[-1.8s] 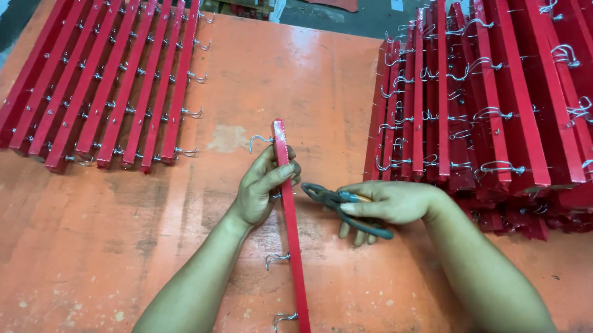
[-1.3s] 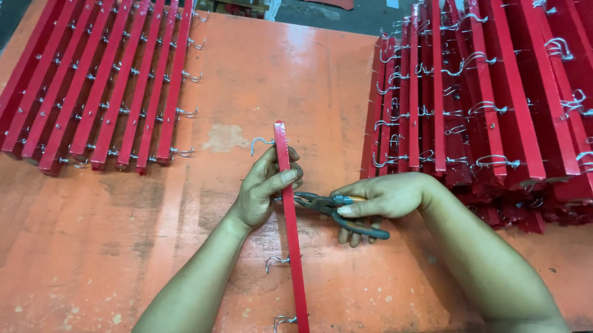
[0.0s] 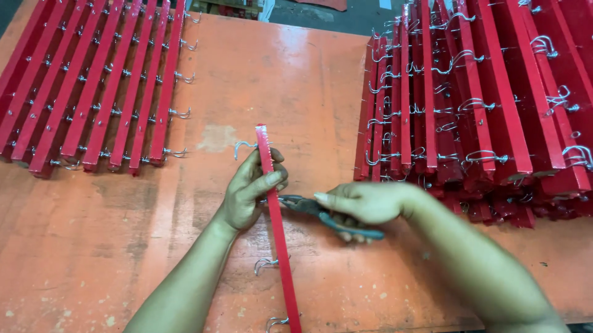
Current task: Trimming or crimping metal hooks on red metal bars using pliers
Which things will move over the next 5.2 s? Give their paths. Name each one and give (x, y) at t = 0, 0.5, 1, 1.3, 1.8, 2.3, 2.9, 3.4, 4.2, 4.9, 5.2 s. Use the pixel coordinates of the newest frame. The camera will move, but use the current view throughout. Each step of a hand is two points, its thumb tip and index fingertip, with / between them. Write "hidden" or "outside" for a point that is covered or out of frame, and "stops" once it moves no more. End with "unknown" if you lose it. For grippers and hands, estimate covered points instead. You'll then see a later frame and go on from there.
pliers with teal and orange handles: (324, 213) (301, 240) (308, 206) (310, 207) (311, 214) (309, 219) (326, 191) (315, 179) (310, 180) (291, 204) (298, 209)
red bar with metal hooks: (284, 262) (281, 259) (292, 251) (296, 251) (299, 259) (299, 264) (290, 270) (283, 281) (275, 284) (283, 274) (287, 258)
left hand: (279, 177)/(281, 160) (265, 167)/(273, 160) (256, 154)/(251, 124) (254, 144)/(259, 130) (219, 124)/(243, 109) (244, 105)/(283, 125) (247, 105)/(270, 132) (255, 126)/(263, 141) (245, 127)/(256, 141) (242, 116)/(263, 136) (225, 100)/(258, 114)
right hand: (320, 197)/(330, 226) (303, 215)/(298, 256) (290, 230)/(291, 213) (294, 230)/(294, 213) (296, 240)/(297, 223) (295, 244)/(297, 227) (321, 208)/(317, 204) (316, 184)/(299, 180) (299, 164)/(309, 198) (287, 194)/(280, 211) (278, 228)/(284, 216)

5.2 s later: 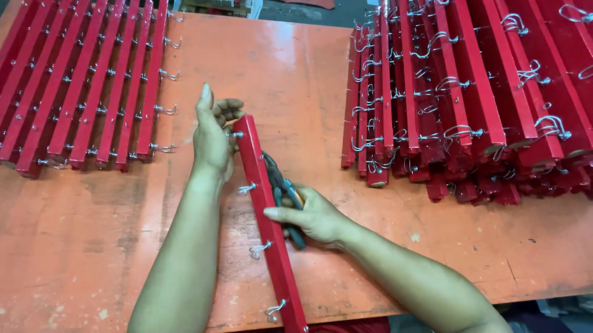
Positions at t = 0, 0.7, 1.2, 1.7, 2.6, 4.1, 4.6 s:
pliers with teal and orange handles: (284, 196) (302, 154) (288, 179) (299, 187) stops
red bar with metal hooks: (274, 244) (281, 191) (261, 192) (257, 199) stops
left hand: (204, 90)/(240, 105) (283, 153)/(280, 148) (259, 146)/(263, 147) (265, 155)/(265, 156) (272, 158)/(272, 159) (275, 157)/(274, 158) (273, 152)/(273, 156)
right hand: (265, 215)/(270, 204) (285, 150)/(284, 157) (285, 199)/(286, 171) (289, 134)/(287, 126) (294, 129)/(291, 127) (298, 125)/(294, 134) (299, 128)/(294, 126)

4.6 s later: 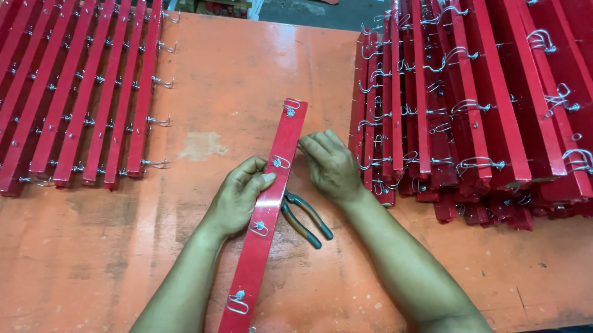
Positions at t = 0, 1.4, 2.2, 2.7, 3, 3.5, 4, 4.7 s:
red bar with metal hooks: (262, 226) (276, 226) (282, 223) (237, 172) (254, 146) (223, 133) (211, 128) (213, 130)
left hand: (276, 175)/(276, 179) (285, 179)/(284, 180) (285, 176)/(283, 176) (221, 131)/(223, 132) (251, 152)/(259, 162) (216, 138)/(225, 145) (200, 133)/(213, 145) (205, 135)/(218, 146)
right hand: (304, 147)/(299, 144) (303, 137)/(297, 151) (304, 133)/(298, 151) (256, 201)/(253, 201) (273, 171)/(269, 170) (265, 198)/(265, 206) (259, 203)/(255, 201) (258, 207)/(251, 202)

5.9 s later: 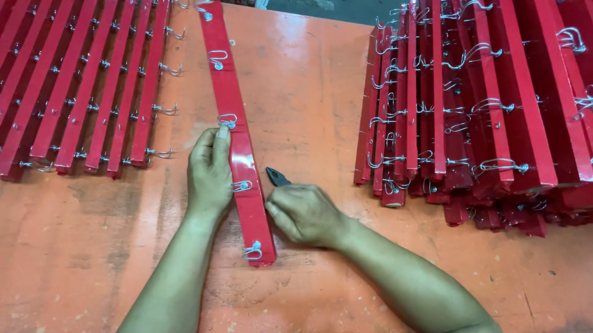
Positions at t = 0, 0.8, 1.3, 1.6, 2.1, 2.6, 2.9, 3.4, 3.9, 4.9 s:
red bar with metal hooks: (233, 124) (234, 125) (235, 124) (228, 124) (238, 128) (229, 125) (230, 124) (225, 122) (178, 103) (212, 138)
left hand: (223, 131)/(236, 140) (223, 130)/(235, 142) (226, 131)/(235, 138) (216, 129)/(228, 140) (226, 132)/(238, 145) (219, 129)/(231, 141) (220, 130)/(233, 141) (216, 132)/(228, 139) (211, 132)/(208, 119) (221, 134)/(192, 105)
right hand: (269, 208)/(279, 212) (272, 217)/(265, 209) (275, 204)/(269, 218) (274, 215)/(264, 206) (271, 217)/(277, 219) (272, 199)/(272, 214) (273, 199)/(277, 211) (276, 193)/(277, 207) (253, 141)/(246, 126) (205, 117)/(206, 113)

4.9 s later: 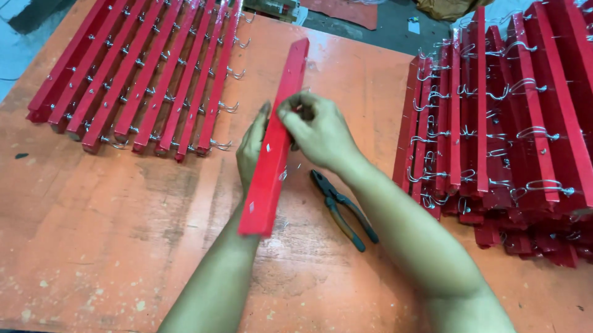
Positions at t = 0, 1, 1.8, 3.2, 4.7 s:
pliers with teal and orange handles: (342, 206) (342, 206) (342, 206) (362, 213) hidden
red bar with metal hooks: (277, 134) (239, 75) stops
left hand: (285, 132)/(265, 104) (293, 151)/(283, 161) (293, 152)/(287, 154) (369, 179)/(368, 173) outside
right hand: (280, 115)/(278, 111) (234, 65)/(235, 66) (239, 85)/(248, 69) (359, 226)/(370, 212) outside

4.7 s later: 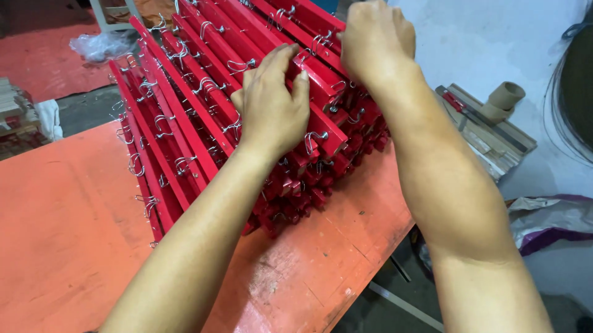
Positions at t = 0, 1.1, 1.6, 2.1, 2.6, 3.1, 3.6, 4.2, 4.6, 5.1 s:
red bar with metal hooks: (315, 19) (87, 307) outside outside outside outside outside outside outside outside
left hand: (302, 75)/(298, 47) (84, 314)/(100, 279) outside/(95, 329) outside outside (18, 292)/(17, 311) outside/(15, 320) (7, 298)/(15, 312) outside/(5, 278) outside/(2, 293)
right hand: (341, 36)/(358, 29) (93, 307)/(93, 287) (52, 329)/outside outside outside/(17, 303) (42, 325)/(47, 318) outside (33, 328)/(38, 319) outside/(31, 317) outside/(28, 332)

